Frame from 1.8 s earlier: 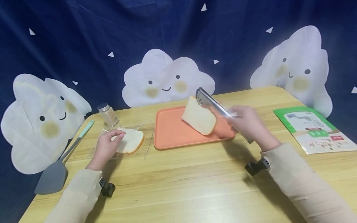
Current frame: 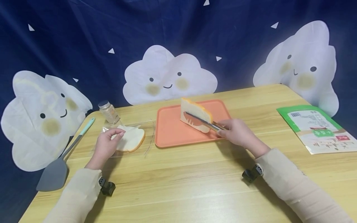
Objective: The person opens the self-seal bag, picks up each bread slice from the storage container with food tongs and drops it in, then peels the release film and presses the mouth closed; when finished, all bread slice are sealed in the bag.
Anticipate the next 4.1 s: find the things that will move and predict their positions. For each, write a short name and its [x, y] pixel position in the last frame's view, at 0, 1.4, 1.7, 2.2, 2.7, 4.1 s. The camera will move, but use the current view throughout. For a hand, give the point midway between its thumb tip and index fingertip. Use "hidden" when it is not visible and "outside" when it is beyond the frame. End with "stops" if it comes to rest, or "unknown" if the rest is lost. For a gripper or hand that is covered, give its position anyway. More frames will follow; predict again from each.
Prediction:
metal food tongs: [210, 124] [205, 129] [200, 135] [190, 140] [180, 142] [171, 148]
white bread slice: [196, 115] [186, 118] [178, 125] [169, 133] [161, 134] [153, 142]
right hand: [216, 131] [211, 133] [204, 139] [194, 145] [183, 147] [174, 151]

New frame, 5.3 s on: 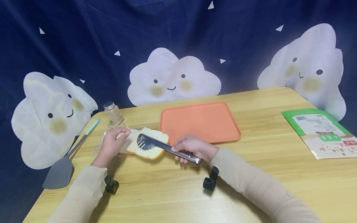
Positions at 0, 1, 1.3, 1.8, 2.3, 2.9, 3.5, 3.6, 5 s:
metal food tongs: [167, 148] [163, 145] [161, 146] [172, 145] [174, 145] [172, 145] [169, 144] [169, 144] [159, 142]
white bread slice: [148, 144] [146, 140] [144, 142] [146, 141] [145, 140] [142, 143] [141, 141] [140, 140] [138, 136]
white bread slice: [128, 141] [131, 150] [129, 152] [128, 147] [127, 150] hidden hidden hidden [141, 151]
clear self-seal bag: [124, 141] [122, 141] [121, 143] [126, 140] [126, 141] [127, 142] [128, 141] [128, 140] [133, 141]
right hand: [171, 152] [165, 148] [165, 149] [176, 149] [179, 148] [177, 147] [174, 146] [174, 146] [159, 144]

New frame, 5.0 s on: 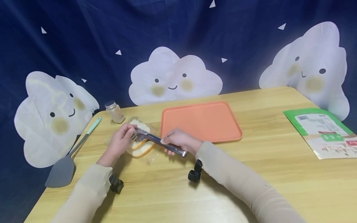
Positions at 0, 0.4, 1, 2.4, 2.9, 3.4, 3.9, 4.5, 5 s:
metal food tongs: [160, 142] [163, 142] [183, 140] [246, 115] [258, 120] [258, 119] [257, 119] [258, 119] [258, 122]
white bread slice: [139, 136] [140, 134] [135, 133] [126, 132] [126, 132] [127, 132] [128, 131] [135, 134] [135, 134]
thin release film strip: [154, 157] [155, 156] [155, 149] stops
left hand: [131, 130] [130, 128] [128, 128] [136, 136] [137, 136] [137, 137] [138, 137] [136, 130] [143, 115]
right hand: [160, 143] [166, 145] [186, 142] [249, 119] [263, 121] [262, 121] [261, 121] [263, 119] [243, 107]

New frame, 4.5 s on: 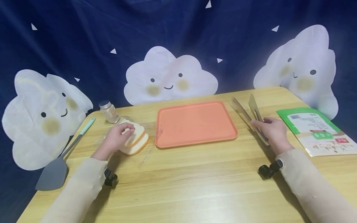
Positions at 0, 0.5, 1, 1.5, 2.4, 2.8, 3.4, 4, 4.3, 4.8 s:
white bread slice: [137, 145] [137, 145] [137, 145] [137, 145] [144, 145] stops
thin release film strip: [152, 147] [152, 147] [152, 147] [154, 145] [155, 143] [156, 143] [155, 143] [157, 141] stops
left hand: [132, 130] [139, 115] [154, 118] [156, 124] [159, 129] stops
right hand: [258, 118] [239, 107] [189, 116] [164, 123] [161, 128] stops

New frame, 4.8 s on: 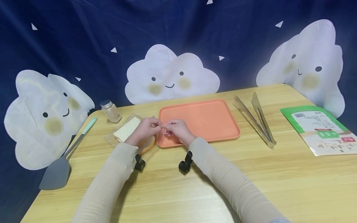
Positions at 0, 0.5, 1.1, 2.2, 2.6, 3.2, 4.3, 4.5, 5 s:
white bread slice: [147, 146] [147, 145] [147, 146] [147, 145] [147, 144] [144, 141] [145, 130] [145, 127] [145, 125]
clear self-seal bag: [134, 133] [133, 132] [133, 133] [133, 132] [133, 132] [135, 135] [135, 127] [135, 125] [133, 123]
thin release film strip: [160, 139] [160, 138] [161, 137] [161, 136] [161, 134] [158, 129] [161, 120] [162, 118] [166, 116]
left hand: [160, 128] [161, 127] [161, 127] [161, 126] [160, 126] [151, 118] [140, 102] [137, 100] [132, 97]
right hand: [162, 128] [163, 128] [164, 128] [163, 128] [163, 128] [162, 129] [168, 122] [170, 121] [174, 120]

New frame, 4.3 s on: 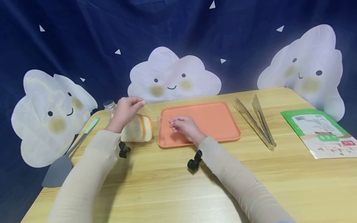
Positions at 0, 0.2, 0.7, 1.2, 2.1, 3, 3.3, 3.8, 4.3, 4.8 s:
white bread slice: [133, 128] [132, 129] [131, 128] [130, 127] [129, 126] [126, 124] [129, 124] [121, 123] [124, 124] [127, 124]
white bread slice: [147, 129] [147, 127] [147, 125] [146, 122] [144, 118] [141, 114] [144, 115] [133, 109] [137, 111] [140, 112]
clear self-seal bag: [138, 126] [137, 125] [136, 123] [135, 121] [132, 119] [129, 117] [131, 116] [123, 116] [126, 116] [129, 117]
thin release film strip: [162, 120] [164, 118] [167, 117] [169, 116] [177, 114] [187, 114] [193, 114] [206, 134] [209, 144] [210, 148]
left hand: [143, 102] [140, 100] [135, 98] [129, 95] [121, 92] [112, 90] [113, 90] [109, 91] [108, 90] [114, 91]
right hand: [169, 123] [171, 122] [176, 121] [180, 121] [193, 119] [211, 117] [214, 117] [216, 117] [227, 128] [234, 136]

